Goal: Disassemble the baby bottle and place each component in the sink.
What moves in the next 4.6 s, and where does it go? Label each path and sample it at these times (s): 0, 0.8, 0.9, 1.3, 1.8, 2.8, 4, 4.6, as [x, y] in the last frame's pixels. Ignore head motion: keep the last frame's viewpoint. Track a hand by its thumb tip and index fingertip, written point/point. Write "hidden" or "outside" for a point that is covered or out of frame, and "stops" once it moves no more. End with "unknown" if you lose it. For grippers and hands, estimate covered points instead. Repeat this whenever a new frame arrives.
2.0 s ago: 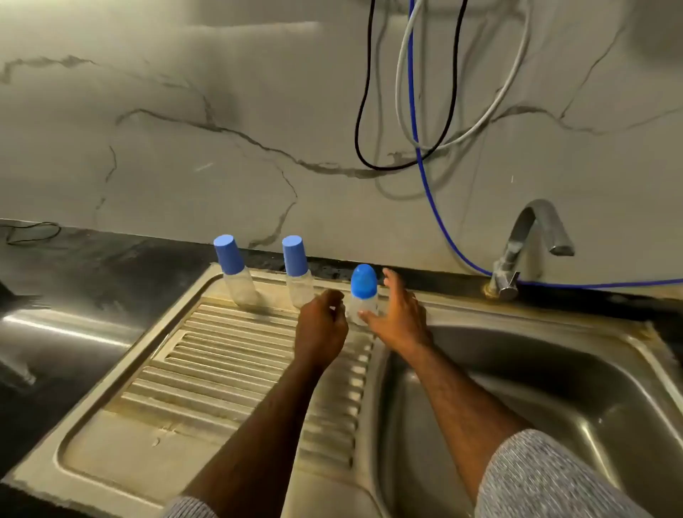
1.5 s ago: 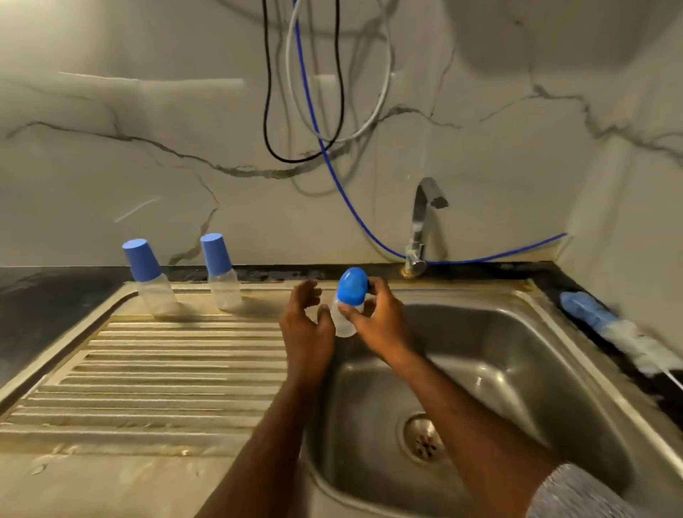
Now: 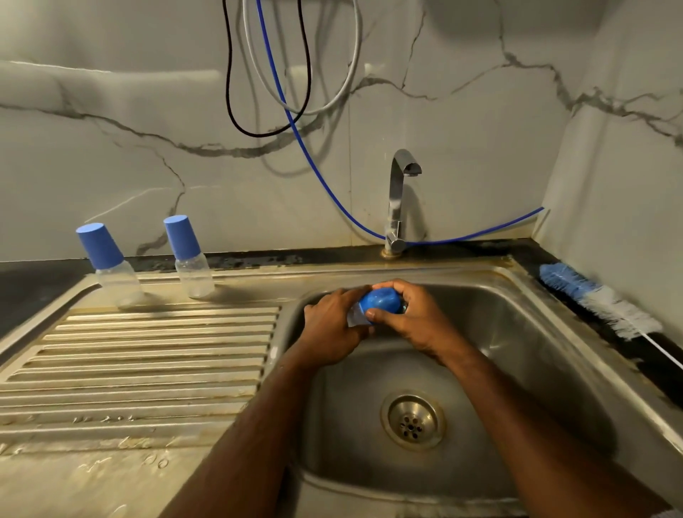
small clear baby bottle: [355, 315] [354, 322] [358, 320] [360, 317] [385, 324] [379, 313] [369, 311] [368, 318]
blue dome cap: [382, 302] [387, 315] [391, 313] [429, 305] [463, 351] [467, 368] stops
light blue screw ring: hidden [370, 316] [373, 313] [372, 312] [394, 312] [393, 307] [386, 305] [380, 306]
clear silicone nipple: hidden hidden hidden [385, 302] [402, 298] [409, 295] [401, 296] [391, 294]
left hand: [372, 323]/[365, 280] [374, 332]/[365, 297] [373, 330]/[367, 294] [378, 329]/[363, 296] [405, 327]/[389, 307] [404, 329]/[389, 299] [387, 325]/[375, 297] [384, 334]/[373, 301]
right hand: [365, 314]/[372, 289] [370, 329]/[372, 306] [375, 327]/[376, 303] [411, 324]/[415, 293] [463, 365]/[457, 339] [389, 303]/[396, 307] [393, 311]/[397, 274] [380, 316]/[384, 286]

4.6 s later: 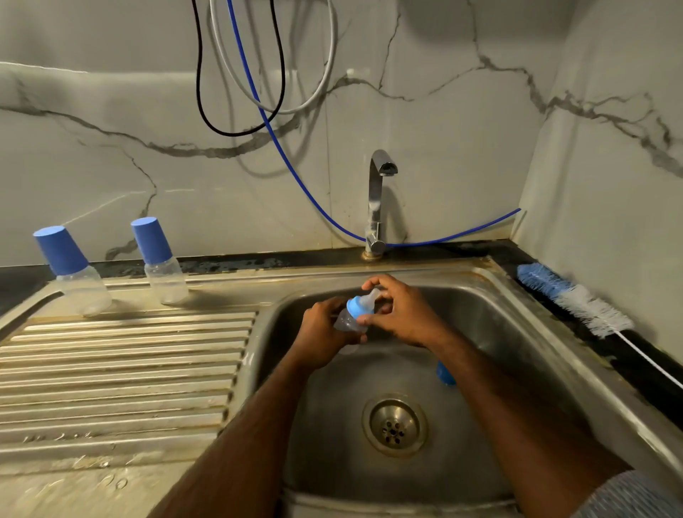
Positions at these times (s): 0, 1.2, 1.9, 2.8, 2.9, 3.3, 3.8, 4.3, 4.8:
small clear baby bottle: [347, 321] [323, 376] stops
clear silicone nipple: [370, 297] [383, 307] [374, 305] [369, 312] hidden hidden hidden hidden [360, 316]
left hand: [363, 338]/[353, 304] [357, 341]/[348, 301] [362, 324]/[356, 293] [361, 323]/[361, 304] [364, 326]/[362, 307] [369, 331]/[367, 310] [373, 333]/[368, 309] [373, 330]/[368, 312] [373, 329]/[366, 319]
right hand: [359, 320]/[363, 288] [367, 319]/[370, 297] [370, 311]/[366, 299] [367, 311]/[367, 313] [369, 316]/[368, 317] [376, 321]/[371, 315] [379, 319]/[374, 313] [371, 312]/[370, 308] [372, 317]/[368, 308]

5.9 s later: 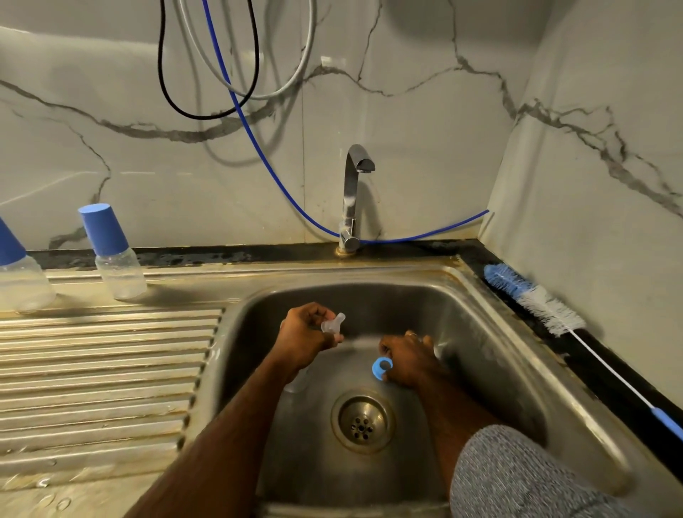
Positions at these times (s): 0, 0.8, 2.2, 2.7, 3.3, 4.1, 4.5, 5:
clear silicone nipple: [333, 324] [335, 343] [335, 377] stops
slim clear baby bottle: [122, 274] [122, 274] [122, 274] [122, 274] [155, 273] [349, 329] [347, 332] [341, 344]
slim periwinkle flat-top cap: [104, 230] [104, 230] [104, 230] [104, 230] [157, 221] [373, 298] [379, 308] [380, 329]
left hand: [341, 340]/[334, 320] [310, 326]/[302, 309] [243, 288]/[243, 292] [83, 284]/[79, 280] [124, 289]/[127, 286] [372, 349]/[361, 307] [369, 350]/[359, 304] [359, 367]/[360, 319]
right hand: [381, 371]/[381, 352] [337, 337]/[334, 330] [303, 317]/[302, 319] [119, 279]/[141, 245] [136, 254]/[166, 235] [343, 326]/[351, 312] [361, 314]/[369, 300] [376, 345]/[367, 319]

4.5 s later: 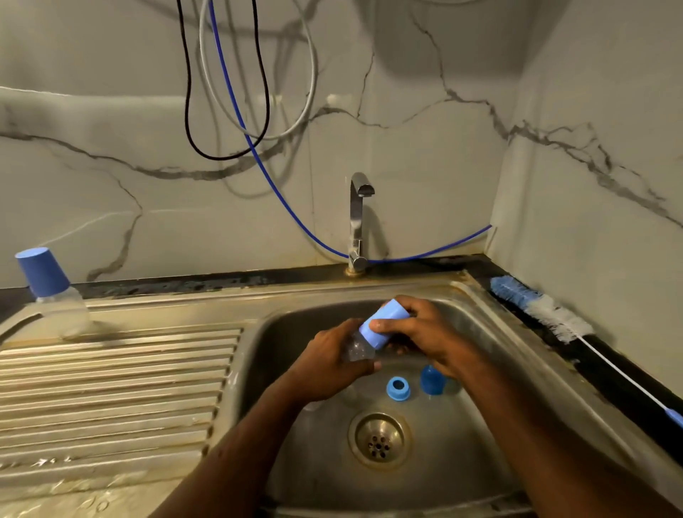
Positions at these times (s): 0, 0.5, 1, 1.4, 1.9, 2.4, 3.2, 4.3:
slim clear baby bottle: [357, 347] [352, 360] [353, 363] [345, 345] [355, 357] [355, 359] [357, 359] [346, 370]
slim periwinkle flat-top cap: [385, 321] [386, 341] [403, 339] [422, 359] [445, 410] [454, 421] stops
periwinkle screw ring: hidden [368, 354] [372, 356] [361, 337] [373, 347] [375, 348] [378, 356] [365, 355]
clear silicone nipple: hidden hidden hidden [376, 328] [387, 338] [389, 338] hidden [383, 347]
left hand: [378, 362]/[367, 320] [370, 380]/[369, 334] [372, 379]/[378, 328] [367, 360]/[358, 326] [375, 372]/[371, 339] [376, 374]/[370, 343] [374, 381]/[367, 344] [358, 373]/[355, 361]
right hand: [368, 328]/[376, 315] [384, 357]/[376, 333] [394, 353]/[384, 326] [412, 356]/[418, 352] [458, 398]/[445, 388] [457, 416]/[443, 393] [367, 350]/[374, 360] [364, 362]/[362, 346]

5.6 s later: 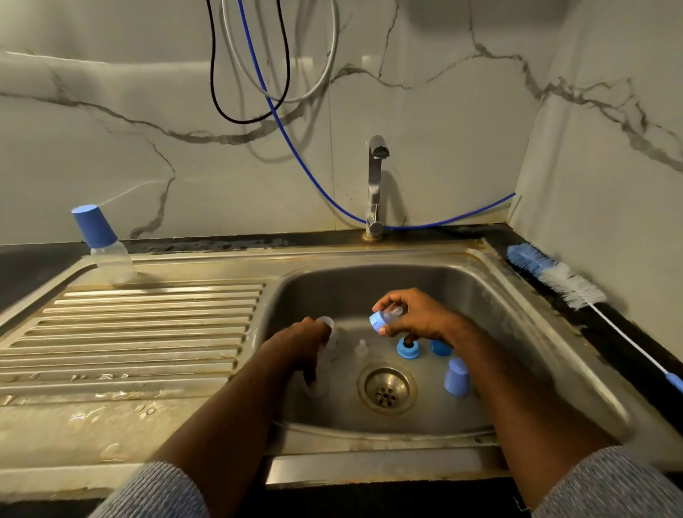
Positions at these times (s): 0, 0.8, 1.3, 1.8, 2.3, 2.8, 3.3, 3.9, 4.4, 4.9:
periwinkle screw ring: [378, 321] [369, 317] [356, 294] [361, 295] [364, 299] [363, 300] [367, 292] [389, 300] [420, 373] [424, 385]
clear silicone nipple: [393, 313] [383, 310] [367, 293] hidden hidden hidden [352, 292] [342, 299] [357, 314] [356, 318]
left hand: [315, 386]/[325, 342] [357, 333]/[348, 291] [360, 310]/[355, 279] [360, 306]/[360, 285] [363, 314]/[361, 286] [362, 312]/[360, 287] [366, 307]/[364, 283] [356, 312]/[350, 292] [364, 326]/[361, 313] [363, 328]/[361, 315]
right hand: [382, 333]/[377, 313] [371, 326]/[365, 304] [365, 303]/[364, 289] [369, 296]/[369, 294] [373, 303]/[371, 296] [370, 301]/[368, 299] [375, 292]/[371, 289] [387, 312]/[388, 293] [419, 379]/[418, 359] [423, 387]/[415, 365]

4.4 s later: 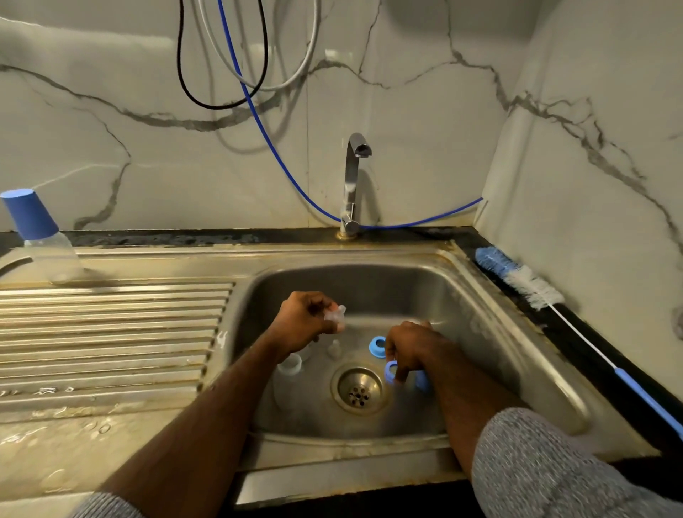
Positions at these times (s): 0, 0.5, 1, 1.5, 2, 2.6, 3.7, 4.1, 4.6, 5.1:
clear silicone nipple: [335, 315] [334, 319] [338, 358] hidden hidden [323, 384] stops
wide clear baby bottle: [54, 256] [54, 256] [54, 256] [54, 256] [54, 256] [54, 256] [49, 264] [260, 277] [354, 321] [335, 327]
wide periwinkle flat-top cap: [29, 214] [29, 214] [29, 214] [29, 214] [29, 214] [29, 214] [74, 230] [296, 255] [387, 310] [404, 302]
left hand: [340, 327]/[337, 313] [339, 329]/[337, 316] [340, 360]/[343, 346] [326, 384]/[335, 370] [345, 341]/[340, 338] [157, 299]/[159, 303] [59, 287]/[24, 248] [267, 290]/[257, 266] [371, 334]/[374, 297] [348, 335]/[356, 310]
right hand: [393, 378]/[391, 358] [396, 386]/[388, 364] [378, 360]/[378, 347] [373, 359]/[372, 344] [368, 345]/[368, 335] [250, 302]/[246, 301] [60, 231]/[72, 206] [297, 251]/[297, 236] [378, 302]/[377, 298] [392, 303]/[389, 283]

